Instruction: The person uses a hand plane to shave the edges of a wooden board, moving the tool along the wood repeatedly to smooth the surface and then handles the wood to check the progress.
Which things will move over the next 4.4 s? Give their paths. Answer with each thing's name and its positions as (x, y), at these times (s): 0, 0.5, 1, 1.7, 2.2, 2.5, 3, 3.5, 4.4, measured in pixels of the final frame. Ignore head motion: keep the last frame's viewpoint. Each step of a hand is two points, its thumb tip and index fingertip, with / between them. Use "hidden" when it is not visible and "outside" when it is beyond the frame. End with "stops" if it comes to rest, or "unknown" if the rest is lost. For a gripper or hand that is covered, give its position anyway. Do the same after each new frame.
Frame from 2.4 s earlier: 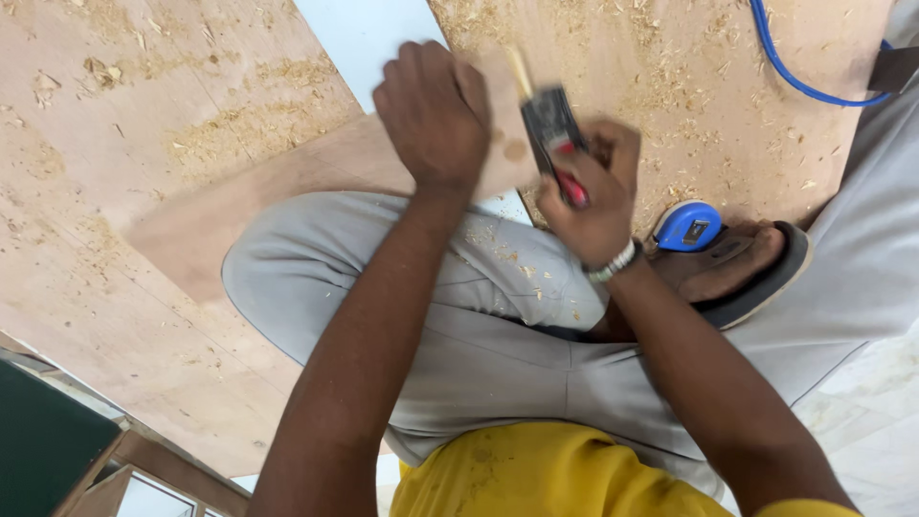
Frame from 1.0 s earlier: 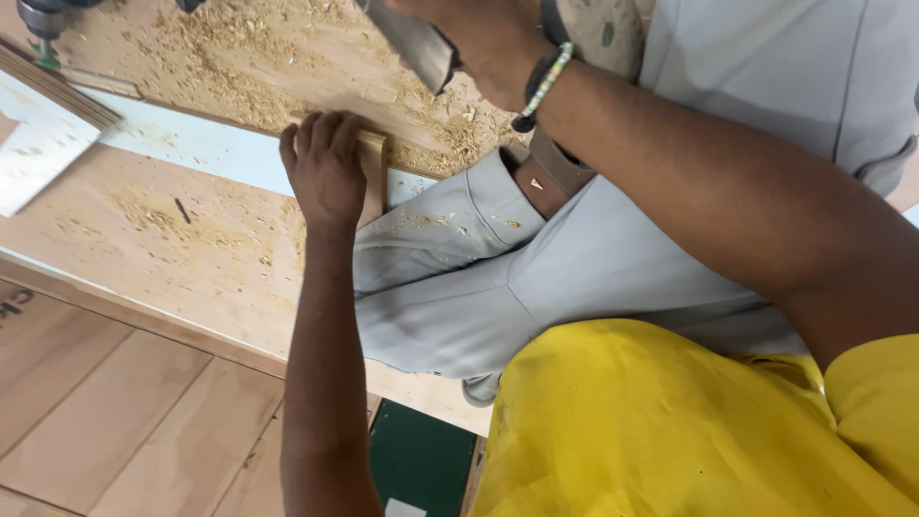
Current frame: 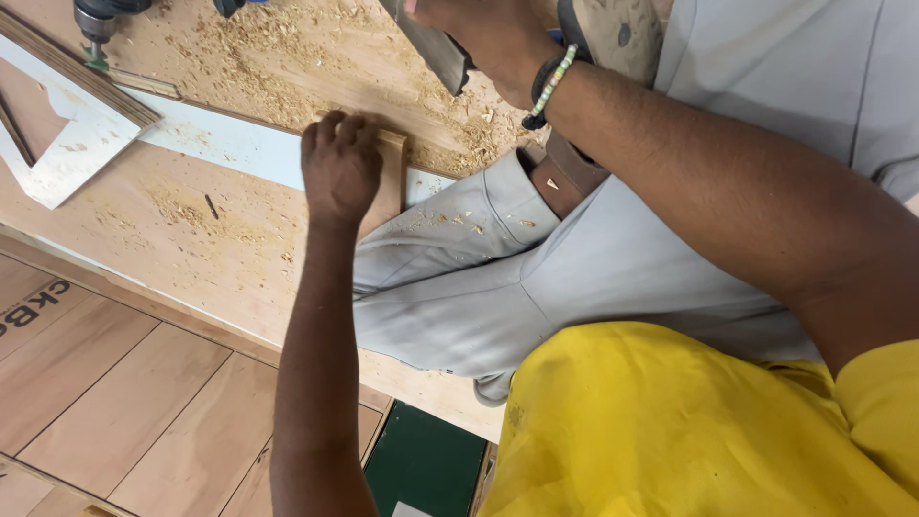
metal hand plane with red handle: (431, 40) (425, 38) (427, 36) (431, 31) (414, 32) (421, 23) (399, 109) (377, 128) (298, 95)
wooden board with round hole: (376, 204) (359, 210) (367, 208) (345, 227) (333, 225) (328, 240) (316, 249) (325, 248) (314, 250)
left hand: (370, 142)/(372, 122) (315, 134)/(314, 115) (332, 155)/(318, 107) (401, 154)/(355, 122) (406, 148)/(378, 115) (405, 143)/(392, 118) (310, 115)/(294, 123) (321, 117)/(312, 117) (313, 127)/(300, 129)
right hand: (419, 13)/(424, 13) (414, 17)/(421, 15) (415, 15)/(421, 11) (421, 14)/(432, 11) (430, 2)/(415, 10) outside/(391, 8) (401, 112)/(400, 101) (382, 136)/(374, 124) (295, 96)/(301, 86)

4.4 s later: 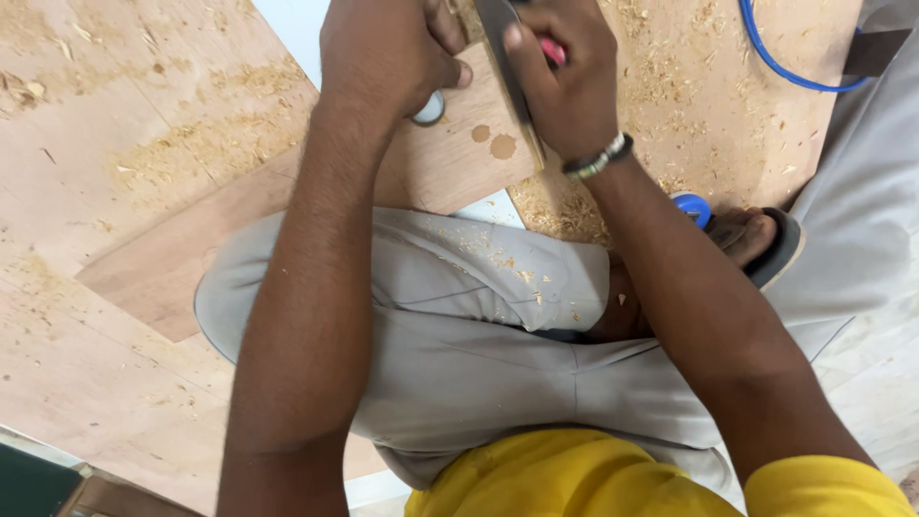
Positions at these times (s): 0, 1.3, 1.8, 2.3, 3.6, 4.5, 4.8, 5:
metal hand plane with red handle: (517, 50) (694, 144) (694, 108) (682, 111) (588, 23) (610, 164) (581, 84) (611, 174)
wooden board with round hole: (280, 190) (402, 116) (381, 143) (364, 133) (339, 190) (336, 196) (354, 183) (341, 186)
left hand: (470, 79)/(449, 58) outside (619, 67)/(582, 50) (593, 16)/outside (517, 20)/outside outside (475, 16)/(465, 5) (481, 7)/outside
right hand: (521, 51)/(528, 48) (654, 133)/(648, 128) (690, 88)/(662, 76) (723, 110)/(673, 90) (576, 81)/(590, 50) (593, 182)/(605, 156) (573, 119)/(585, 94) (597, 191)/(606, 162)

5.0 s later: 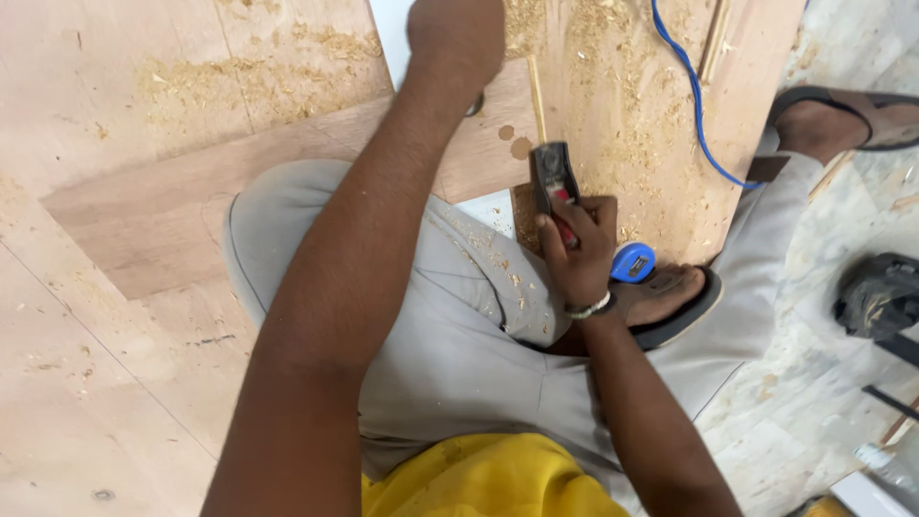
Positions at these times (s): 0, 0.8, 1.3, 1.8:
metal hand plane with red handle: (556, 197) (548, 26) (546, 114) (577, 207)
wooden board with round hole: (294, 149) (288, 146) (280, 154) (267, 142)
left hand: (479, 43)/(471, 31) (481, 40)/(468, 28) (495, 61)/(465, 38) (488, 72)/(472, 54)
right hand: (542, 209)/(555, 186) (532, 76)/(547, 62) (530, 138)/(548, 119) (569, 216)/(581, 201)

